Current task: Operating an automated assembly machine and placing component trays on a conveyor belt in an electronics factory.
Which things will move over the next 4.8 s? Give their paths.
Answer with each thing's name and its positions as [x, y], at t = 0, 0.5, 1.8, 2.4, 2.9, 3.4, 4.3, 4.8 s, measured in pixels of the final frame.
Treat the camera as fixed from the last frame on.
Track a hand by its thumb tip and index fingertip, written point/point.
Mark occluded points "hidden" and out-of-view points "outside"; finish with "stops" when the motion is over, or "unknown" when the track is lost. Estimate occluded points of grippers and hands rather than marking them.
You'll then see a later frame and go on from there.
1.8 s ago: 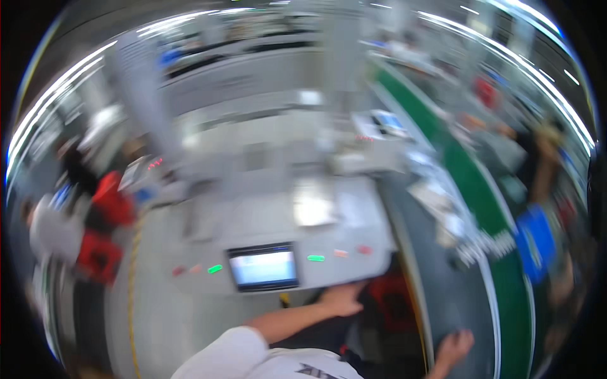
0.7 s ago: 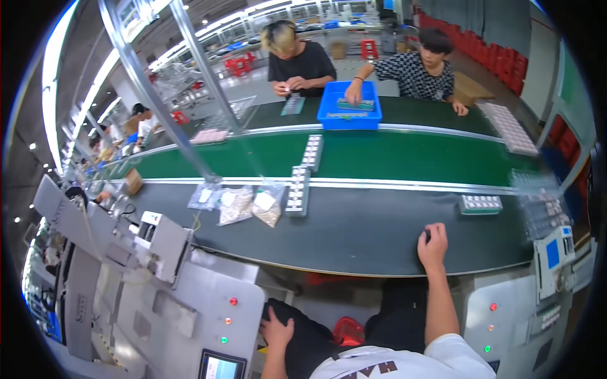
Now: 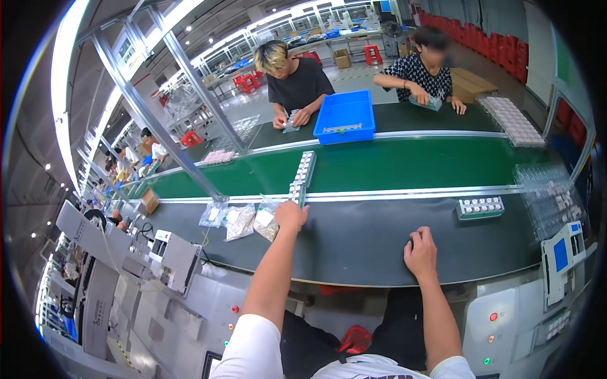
green tray of white components: [297, 198] [325, 221] [360, 263] [369, 257] [249, 317] [184, 329] [183, 315] [178, 318]
left hand: [306, 210]/[289, 208] [328, 236]/[313, 225] [339, 278]/[333, 255] [366, 269]/[366, 257] [261, 314]/[250, 309] [189, 322]/[185, 330] [180, 306]/[178, 312] [173, 312]/[174, 319]
right hand: [412, 242]/[413, 238] [412, 244]/[414, 238] [382, 269]/[384, 239] [389, 261]/[399, 219] [405, 237]/[408, 216] [403, 239]/[405, 219] [401, 242]/[401, 224] [399, 243]/[398, 227]

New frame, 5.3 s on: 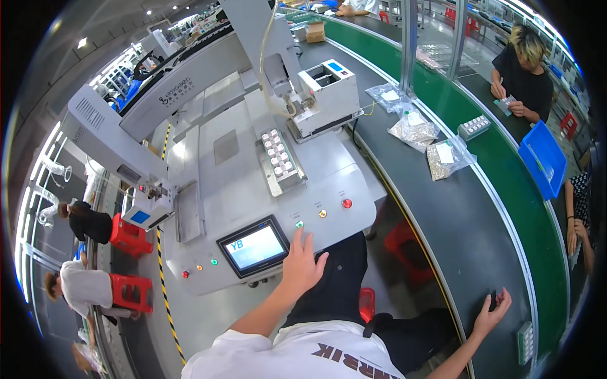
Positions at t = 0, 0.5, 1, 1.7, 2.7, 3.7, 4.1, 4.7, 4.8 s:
green tray of white components: [525, 343] [525, 343] [525, 343] [523, 343] [471, 287] [472, 289] [475, 291] [456, 297] [435, 287]
left hand: [325, 254]/[310, 234] [336, 257]/[320, 234] [355, 276]/[356, 270] [361, 278]/[362, 272] [442, 278]/[458, 256] [445, 282]/[467, 256] [458, 286]/[474, 276] [438, 292]/[448, 281] [418, 289]/[427, 271]
right hand: [492, 299]/[504, 289] [492, 298]/[504, 289] [486, 294]/[498, 288] [510, 352]/[529, 339] [466, 307]/[497, 284] [465, 308]/[492, 292] [465, 309]/[499, 290] [500, 308]/[509, 298] [499, 305]/[507, 296]

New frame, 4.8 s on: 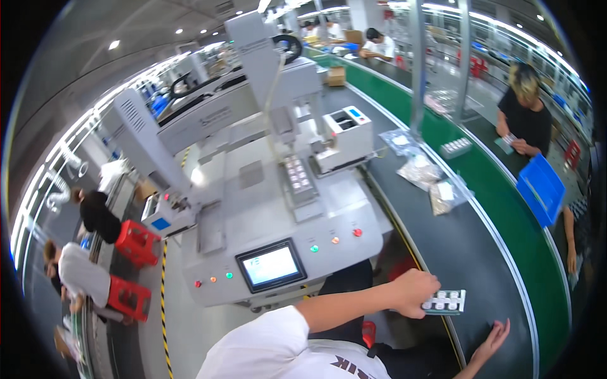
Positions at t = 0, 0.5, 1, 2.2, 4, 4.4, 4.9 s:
green tray of white components: [434, 302] [225, 229] [206, 231] [207, 210] stops
left hand: [419, 308]/[428, 293] [234, 237]/[220, 232] [212, 234]/[200, 235] [307, 303]/[303, 288] [364, 309]/[365, 299] [373, 303]/[373, 299] [372, 304]/[373, 301]
right hand: [498, 328]/[505, 319] [499, 325]/[504, 319] [498, 324]/[504, 319] [498, 327]/[504, 321] [498, 324]/[504, 320] [495, 321]/[501, 318] [486, 318]/[494, 315]

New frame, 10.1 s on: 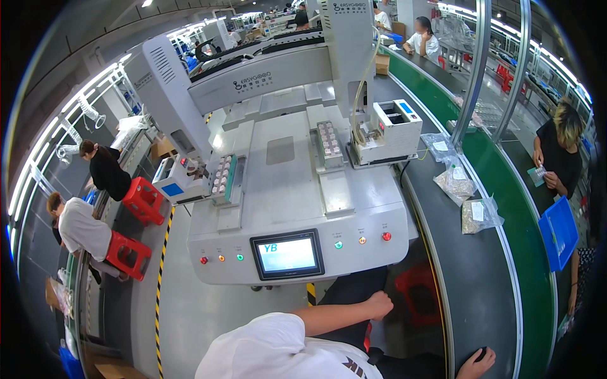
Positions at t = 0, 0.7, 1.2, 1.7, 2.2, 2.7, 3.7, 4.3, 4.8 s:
green tray of white components: hidden hidden hidden hidden hidden hidden hidden [518, 339] [534, 278]
left hand: [377, 312]/[379, 310] [377, 312]/[379, 310] [376, 312]/[376, 310] [375, 311]/[376, 305] [374, 306]/[378, 299] [377, 306]/[384, 298] [393, 315]/[395, 312] [477, 288]/[478, 285] [474, 291]/[475, 289]

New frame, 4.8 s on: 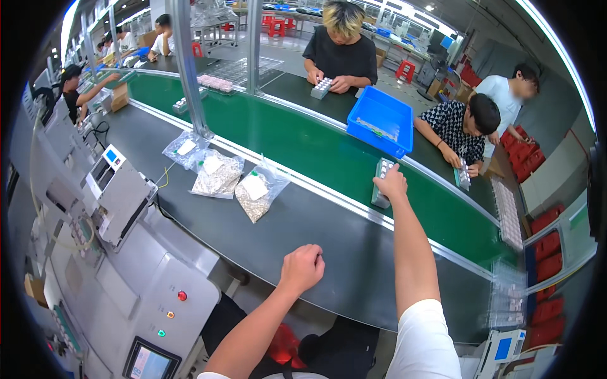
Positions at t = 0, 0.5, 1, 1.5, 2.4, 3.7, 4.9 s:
green tray of white components: hidden hidden hidden hidden [452, 330] [433, 207] [433, 207]
green tray of white components: [322, 88] [322, 88] [322, 88] [322, 88] [322, 88] [322, 88] [333, 257]
left hand: [320, 257]/[319, 255] [317, 255]/[317, 253] [299, 239]/[298, 232] [304, 240]/[303, 234] [318, 260]/[316, 256] [310, 248]/[307, 244] [341, 289]/[351, 267]
right hand: [377, 180]/[398, 167] [420, 248]/[427, 241] outside unknown

